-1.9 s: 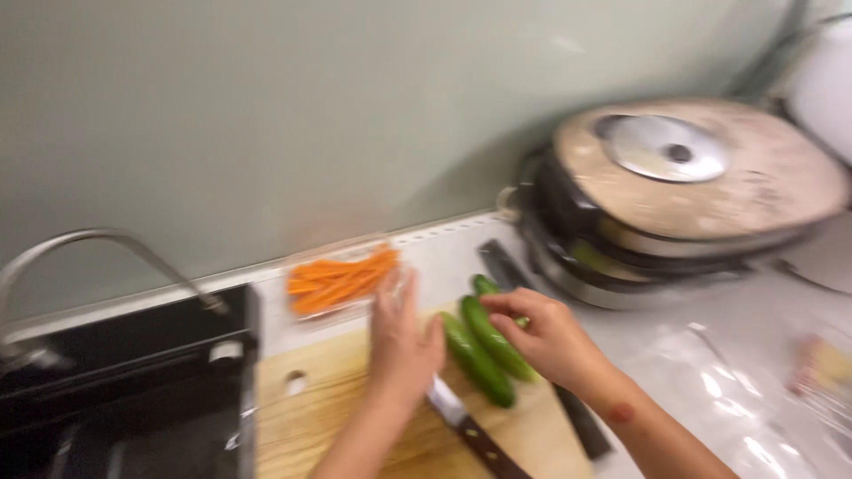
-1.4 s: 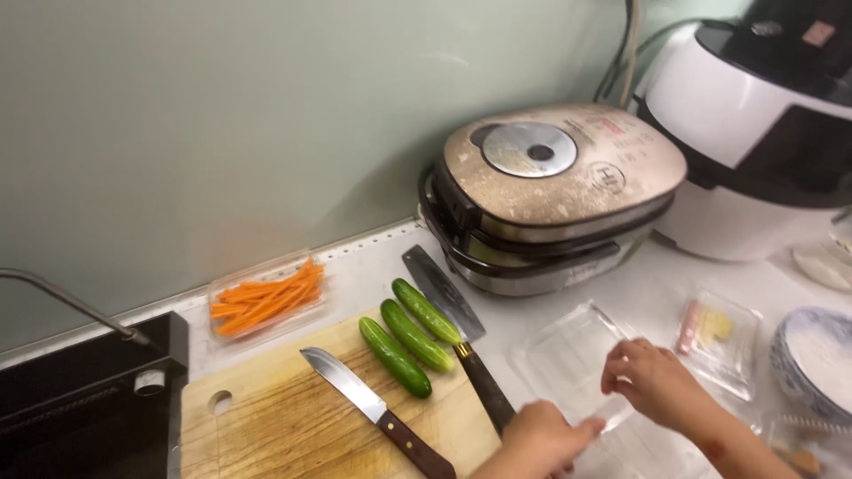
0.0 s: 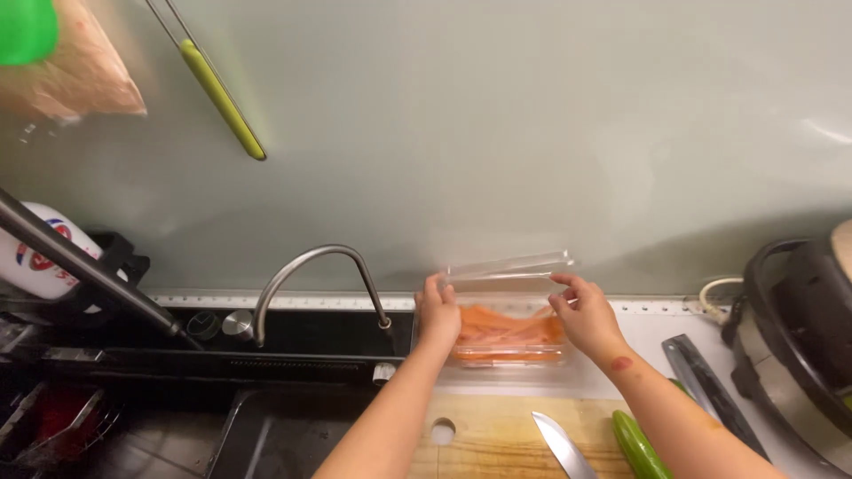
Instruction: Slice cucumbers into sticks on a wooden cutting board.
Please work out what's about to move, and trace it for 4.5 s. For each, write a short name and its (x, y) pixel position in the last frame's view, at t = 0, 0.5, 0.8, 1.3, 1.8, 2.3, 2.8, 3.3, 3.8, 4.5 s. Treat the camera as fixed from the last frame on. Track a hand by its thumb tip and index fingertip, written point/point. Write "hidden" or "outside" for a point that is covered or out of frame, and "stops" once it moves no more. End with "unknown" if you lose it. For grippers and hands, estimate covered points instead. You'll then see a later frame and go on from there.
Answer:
clear plastic clamshell box: (509, 306) (505, 287) (508, 294) (505, 293) (503, 322) stops
pointed knife with wooden handle: (570, 455) (570, 455) (570, 455) (570, 455) (570, 455) (570, 455) (614, 465) (572, 476) outside (581, 470)
green cucumber: (640, 448) (640, 448) (640, 448) (640, 448) (616, 431) (550, 459) (485, 460) (485, 468) outside (490, 473)
left hand: (447, 289)/(439, 274) (454, 289)/(444, 282) (451, 295)/(444, 296) (458, 302)/(425, 277) (547, 416)/(558, 381) (567, 461)/(562, 454) outside outside/(516, 476) (496, 473)/(471, 426) outside/(508, 472)
right hand: (552, 298)/(553, 278) (542, 296)/(559, 282) (545, 303)/(555, 300) (541, 301)/(566, 290) (623, 478)/(633, 429) outside outside outside outside outside

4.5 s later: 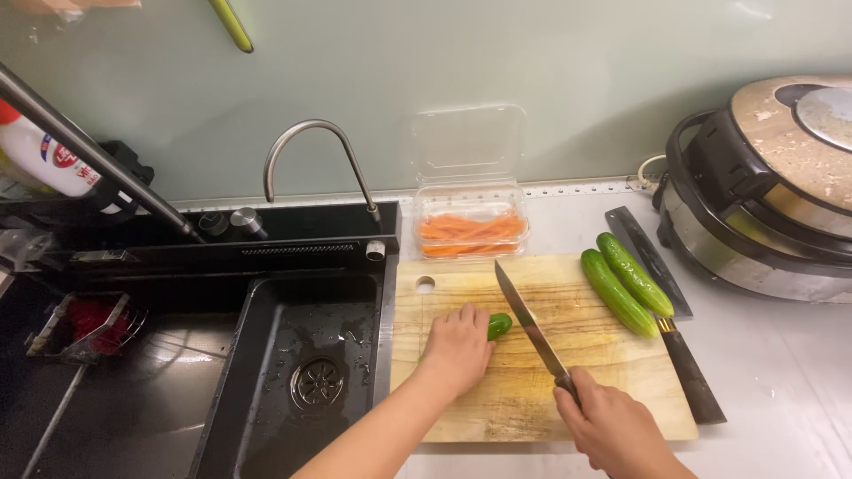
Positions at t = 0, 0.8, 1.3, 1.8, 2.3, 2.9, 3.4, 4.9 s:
pointed knife with wooden handle: (546, 353) (545, 372) (596, 339) (568, 336) (564, 338) (573, 348) (567, 358) (579, 383)
green cucumber: (466, 338) (464, 331) (476, 340) (490, 351) (490, 351) (529, 350) (537, 352) (534, 345)
left hand: (490, 347)/(478, 319) (492, 328)/(467, 308) (538, 339)/(536, 338) (373, 310)/(377, 296) (473, 339)/(463, 306) (544, 386)/(514, 303) (558, 402)/(511, 303) (551, 395)/(516, 301)
right hand: (566, 399)/(577, 412) (567, 407)/(584, 424) (596, 370)/(609, 399) (567, 372)/(578, 391) (559, 371)/(577, 393) (584, 392)/(590, 409) (581, 410)/(598, 432) (603, 435)/(612, 455)

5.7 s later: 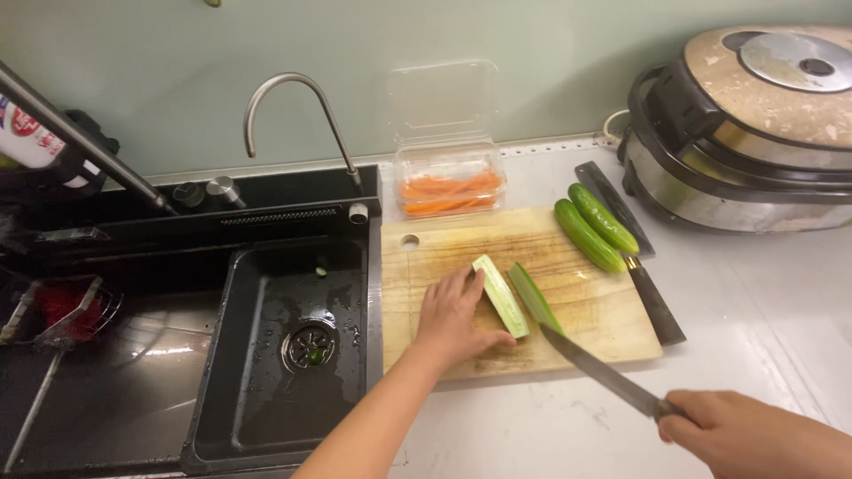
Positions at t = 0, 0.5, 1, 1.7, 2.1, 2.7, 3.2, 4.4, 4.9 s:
pointed knife with wooden handle: (628, 390) (533, 314) (525, 310) (518, 311) (561, 365) (606, 311) (573, 309) (573, 293) (564, 301)
cucumber spear: (499, 298) (498, 298) (500, 299) (497, 299) (492, 295) (483, 279) stops
cucumber spear: hidden hidden hidden hidden (492, 281) (519, 261) stops
left hand: (511, 345)/(478, 270) (516, 345)/(475, 271) (515, 344)/(475, 275) (513, 343)/(476, 274) (511, 340)/(473, 273) (551, 355)/(523, 274) (566, 355)/(531, 277) (566, 339)/(530, 280) (568, 338)/(529, 280)
right hand: (665, 432)/(675, 442) (553, 346)/(563, 354) (543, 335)/(552, 350) (527, 326)/(541, 337) (600, 415)/(599, 400) (610, 337)/(615, 352) (588, 335)/(593, 356) (591, 311)/(599, 337) (577, 322)/(592, 339)

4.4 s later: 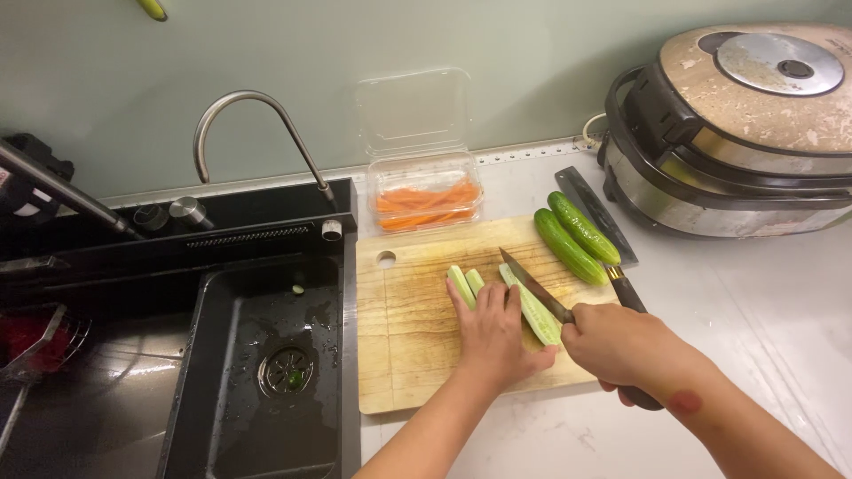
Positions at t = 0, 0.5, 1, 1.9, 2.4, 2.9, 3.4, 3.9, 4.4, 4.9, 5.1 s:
pointed knife with wooden handle: (554, 306) (547, 313) (567, 339) (639, 352) (496, 324) (436, 377) (437, 353) (453, 324) (461, 289) (489, 276) (495, 277)
cucumber spear: (463, 291) (463, 291) (463, 291) (470, 307) (447, 311) (439, 311) (442, 309) (457, 321) (468, 340) (451, 316) (453, 295)
cucumber spear: (477, 283) (477, 283) (477, 283) (477, 283) (477, 283) (477, 283) (477, 283) (477, 283) (477, 283) (477, 283) (473, 304)
cucumber spear: (530, 306) (525, 307) (526, 306) (499, 288) stops
cucumber spear: hidden hidden (538, 304) (532, 337) stops
left hand: (550, 351)/(512, 291) (552, 350)/(511, 291) (551, 356)/(510, 288) (475, 301)/(438, 267) (452, 304)/(451, 262) (432, 279)/(441, 262) (436, 280)/(441, 264) (442, 280)/(460, 269) (463, 296)/(486, 269) (456, 307)/(451, 299) (450, 296)/(449, 292)
right hand: (573, 325)/(582, 351) (559, 335)/(576, 351) (587, 363)/(602, 382) (675, 405)/(673, 416) (517, 368)/(517, 352) (466, 405)/(451, 339) (471, 389)/(458, 326) (474, 361)/(467, 298) (486, 320)/(477, 264) (496, 299)/(498, 258) (490, 317)/(514, 264)

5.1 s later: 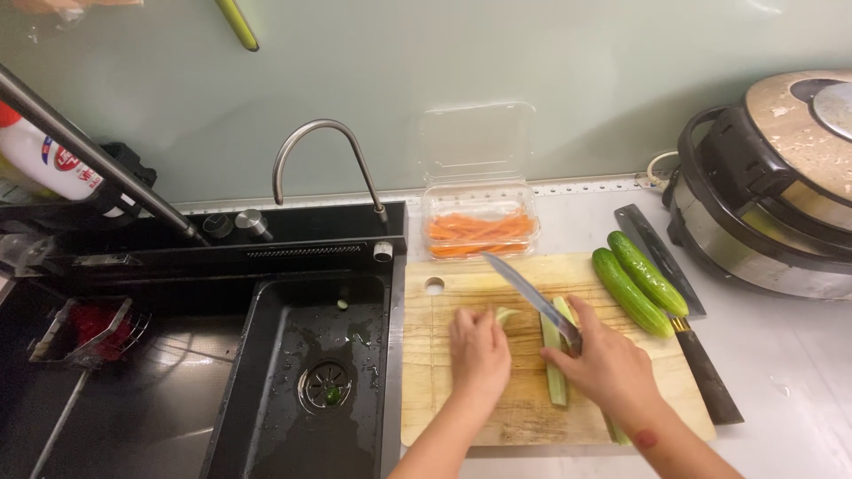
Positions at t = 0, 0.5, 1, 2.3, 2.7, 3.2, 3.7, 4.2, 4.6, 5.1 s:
pointed knife with wooden handle: (549, 310) (534, 332) (529, 298) (486, 382) (499, 375) (507, 352) (515, 323) (519, 298) (520, 285) (561, 317)
cucumber spear: (503, 325) (498, 347) (494, 356) stops
cucumber spear: (554, 359) (540, 348) (526, 338) (486, 322) (492, 328) (505, 340) (520, 354) (518, 361) (510, 332) (475, 338)
cucumber spear: (564, 314) (564, 314) (564, 314) (564, 314) (564, 314) (564, 314) (564, 314) (564, 314) (564, 314) (573, 330)
left hand: (498, 325)/(497, 320) (494, 330)/(489, 323) (440, 313)/(425, 287) (474, 284)/(483, 268) (481, 289)/(487, 274) (486, 289)/(505, 280) (499, 307)/(516, 282) (521, 342)/(526, 293) (531, 328)/(521, 307) (387, 315)/(372, 298)
right hand: (541, 352)/(570, 299) (549, 365)/(566, 308) (526, 343)/(546, 297) (514, 418)/(498, 344) (527, 403)/(506, 334) (534, 386)/(513, 320) (544, 355)/(523, 298) (538, 327)/(520, 282) (537, 319)/(523, 276) (563, 358)/(583, 285)

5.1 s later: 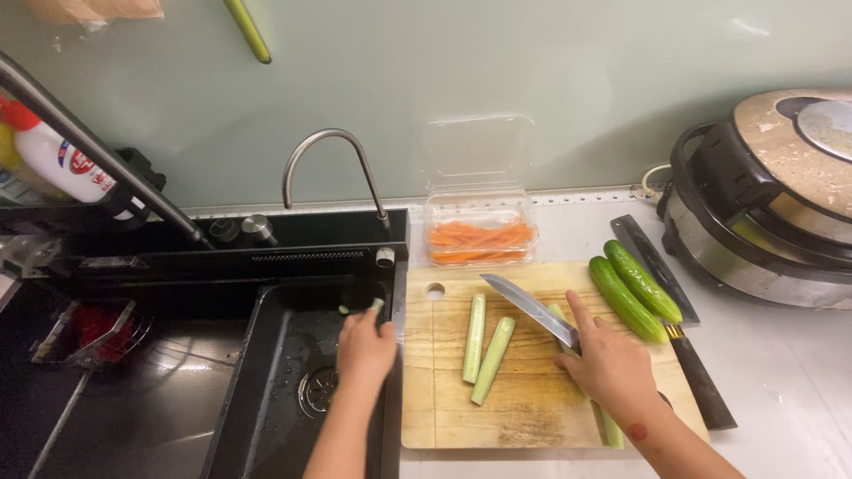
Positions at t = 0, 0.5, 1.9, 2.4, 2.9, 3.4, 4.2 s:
pointed knife with wooden handle: (554, 323) (530, 313) (498, 362) (510, 331) (515, 313) (522, 284) (573, 332)
cucumber spear: (564, 333) (509, 354) (503, 347) (522, 361) (525, 370) (506, 340) (486, 354)
cucumber spear: (610, 424) (610, 424) (610, 424) (610, 424) (610, 424) (610, 424) (598, 392)
left hand: (385, 320)/(370, 304) (507, 308)/(507, 283) (483, 298)/(500, 280) (502, 305)/(514, 291) (527, 349)/(532, 306) (525, 340)/(511, 295) (423, 316)/(418, 298)
right hand: (556, 363)/(574, 293) (514, 352)/(540, 302) (531, 391)/(507, 323) (538, 362)/(518, 299) (535, 340)/(519, 291) (543, 317)/(528, 273) (581, 378)/(600, 315)

